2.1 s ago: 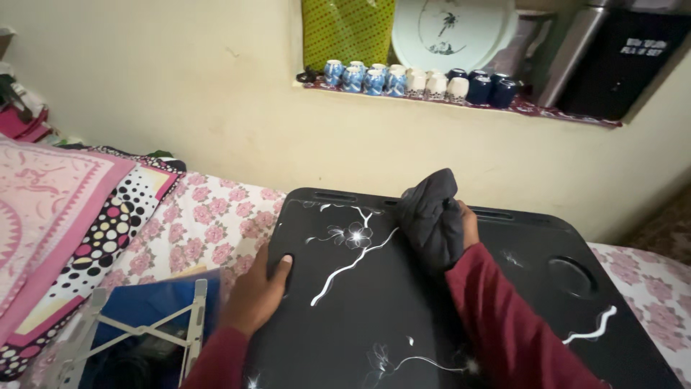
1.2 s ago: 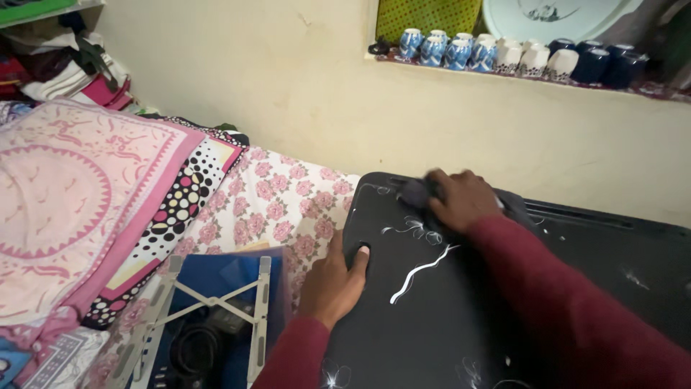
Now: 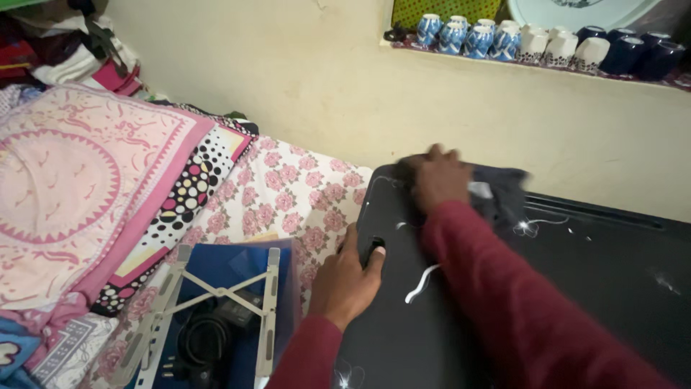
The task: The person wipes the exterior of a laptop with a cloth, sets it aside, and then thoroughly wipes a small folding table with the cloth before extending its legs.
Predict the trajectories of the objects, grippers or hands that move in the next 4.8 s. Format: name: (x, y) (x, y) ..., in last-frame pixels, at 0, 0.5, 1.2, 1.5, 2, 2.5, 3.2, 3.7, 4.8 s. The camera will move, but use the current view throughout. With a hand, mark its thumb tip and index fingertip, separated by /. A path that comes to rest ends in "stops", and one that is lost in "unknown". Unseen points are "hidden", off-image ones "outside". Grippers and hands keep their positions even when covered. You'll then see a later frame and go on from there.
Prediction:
black folding table with white flower print: (556, 322) (557, 324) (555, 328) (546, 319) (553, 324) (545, 320) (548, 318) (555, 329) (487, 310)
dark grey cloth: (486, 194) (509, 202) (529, 159) (480, 169) (479, 190) (506, 159) (464, 192) (526, 210) outside
left hand: (379, 251)/(351, 221) (377, 248)/(356, 223) (376, 252)/(350, 223) (379, 248)/(348, 218) (376, 251)/(352, 224) (373, 248)/(351, 222) (378, 241)/(353, 220) (358, 233)/(353, 230) (349, 243)/(316, 228)
right hand: (421, 183)/(408, 163) (449, 191)/(434, 175) (438, 174)/(443, 169) (414, 171)/(414, 165) (446, 191)/(441, 178) (435, 179)/(438, 178) (403, 171)/(400, 162) (450, 201)/(444, 175) (663, 228)/(648, 214)

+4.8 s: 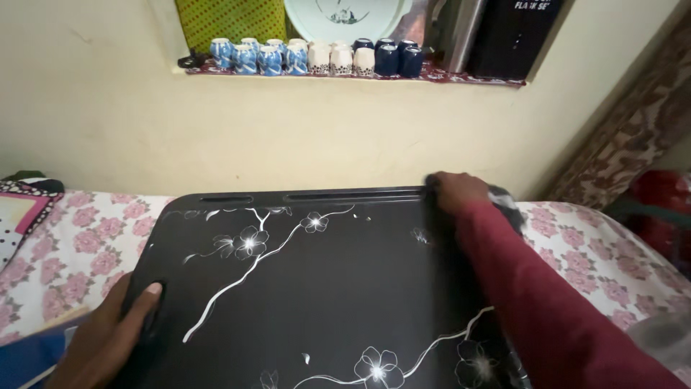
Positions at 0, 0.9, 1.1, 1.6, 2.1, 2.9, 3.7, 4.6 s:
black folding table with white flower print: (326, 303) (327, 291) (330, 293) (331, 298) (331, 296) (330, 291) stops
dark grey cloth: (491, 205) (518, 265) (538, 310) (529, 296) (523, 258) (525, 256) (503, 263) (511, 253)
left hand: (154, 287)/(123, 280) (159, 282)/(137, 283) (160, 285)/(132, 273) (167, 292)/(139, 278) (171, 290)/(139, 278) (168, 289)/(146, 278) (171, 285)/(145, 275) (173, 282)/(147, 269)
right hand: (437, 190)/(429, 181) (501, 251)/(511, 232) (531, 300)/(534, 277) (516, 275)/(521, 258) (489, 241)/(492, 225) (476, 238)/(479, 228) (486, 236)/(490, 234) (510, 220)/(499, 217)

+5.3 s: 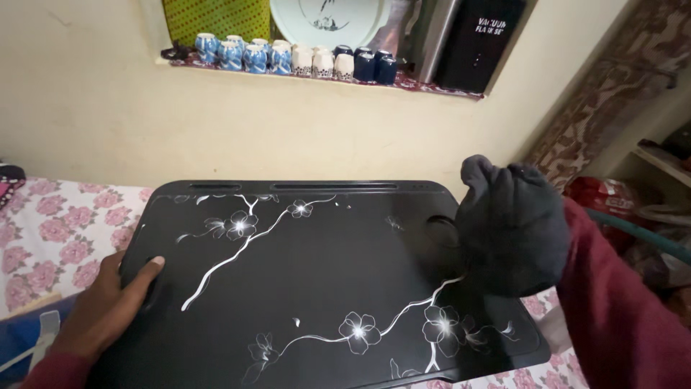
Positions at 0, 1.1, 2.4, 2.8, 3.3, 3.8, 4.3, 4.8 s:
dark grey cloth: (510, 227) (462, 248) (469, 223) (485, 260) (479, 265) (450, 231) (484, 218) (464, 245)
left hand: (155, 263)/(123, 259) (163, 269)/(125, 262) (161, 269)/(128, 261) (164, 268)/(126, 253) (167, 268)/(130, 258) (169, 268)/(132, 250) (163, 268)/(127, 256) (162, 268)/(124, 260)
right hand: (473, 209)/(475, 206) (460, 236)/(451, 223) (444, 203)/(447, 201) (472, 241)/(480, 238) (467, 247)/(467, 239) (441, 226)/(450, 217) (442, 221)/(444, 211) (450, 233)/(451, 230)

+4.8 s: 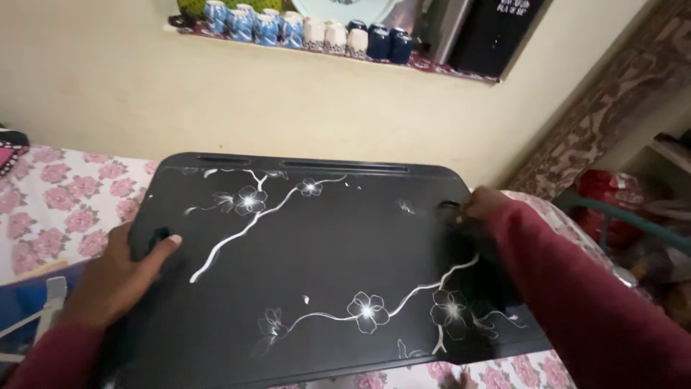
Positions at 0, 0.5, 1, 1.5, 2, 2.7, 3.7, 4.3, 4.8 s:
black folding table with white flower print: (323, 255) (327, 253) (331, 263) (333, 263) (336, 259) hidden (303, 267) (329, 255) (325, 244)
dark grey cloth: (475, 232) (471, 224) (442, 302) (360, 301) (478, 283) (594, 387) (477, 218) (356, 175) (436, 179)
left hand: (174, 240)/(136, 231) (175, 240)/(135, 230) (172, 244)/(122, 208) (177, 235)/(130, 204) (192, 244)/(158, 213) unknown
right hand: (462, 220)/(463, 217) (450, 207)/(456, 197) (420, 289)/(430, 262) (339, 289)/(347, 257) (459, 276)/(481, 251) (585, 357)/(569, 324) (484, 205)/(472, 192) (328, 173)/(332, 150) (408, 159)/(426, 154)

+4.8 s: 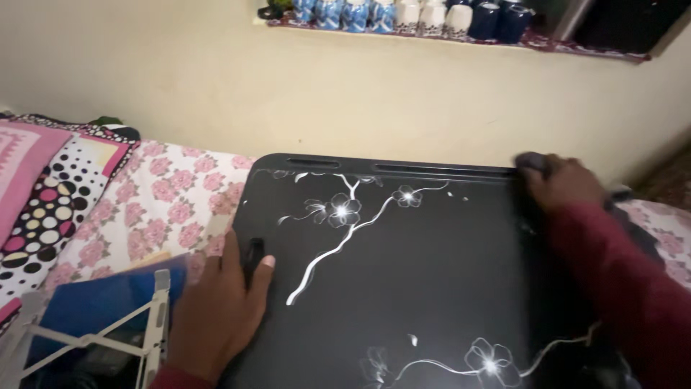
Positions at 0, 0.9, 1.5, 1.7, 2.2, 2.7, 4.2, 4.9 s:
black folding table with white flower print: (434, 283) (429, 291) (450, 290) (450, 290) (450, 290) (433, 296) (444, 304) (440, 285)
dark grey cloth: (561, 194) (532, 195) (320, 198) (328, 248) (332, 340) (607, 280) (441, 311) (454, 220)
left hand: (268, 260)/(227, 228) (220, 249)/(220, 236) (166, 297)/(232, 266) (104, 319)/(198, 280) (69, 370)/(172, 321) (157, 325)/(218, 298) (178, 318)/(194, 291) (189, 320)/(216, 290)
right hand: (524, 168)/(547, 162) (489, 179)/(512, 170) (237, 204)/(226, 183) (234, 271)/(217, 235) (236, 384)/(191, 362) (584, 274)/(597, 246) (464, 234)/(435, 216) (411, 227)/(436, 179)

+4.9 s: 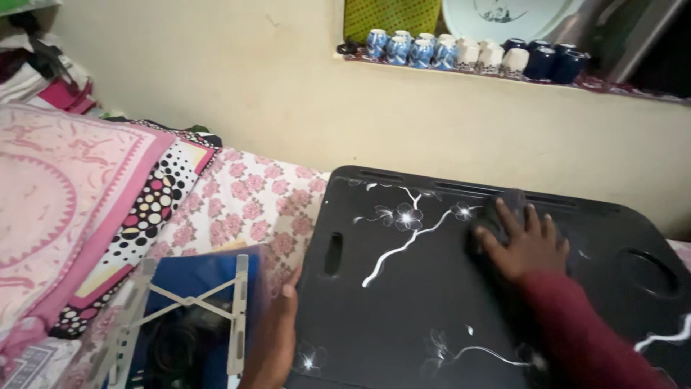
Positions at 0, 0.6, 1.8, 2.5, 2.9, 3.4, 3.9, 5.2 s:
black folding table with white flower print: (491, 289) (490, 306) (513, 229) (496, 314) (537, 328) (535, 337) (552, 344) (526, 357)
dark grey cloth: (505, 236) (464, 305) outside outside (501, 242) outside (460, 267) (604, 320)
left hand: (284, 288)/(296, 272) (264, 289)/(268, 270) (304, 172)/(324, 174) (295, 215)/(325, 218) (298, 225)/(320, 226) (316, 220)/(326, 236) (307, 239)/(312, 257) (305, 242)/(312, 256)
right hand: (465, 238)/(490, 199) (456, 347)/(451, 280) outside outside (473, 242)/(507, 205) (657, 305)/outside (406, 263)/(433, 221) (615, 369)/(610, 314)

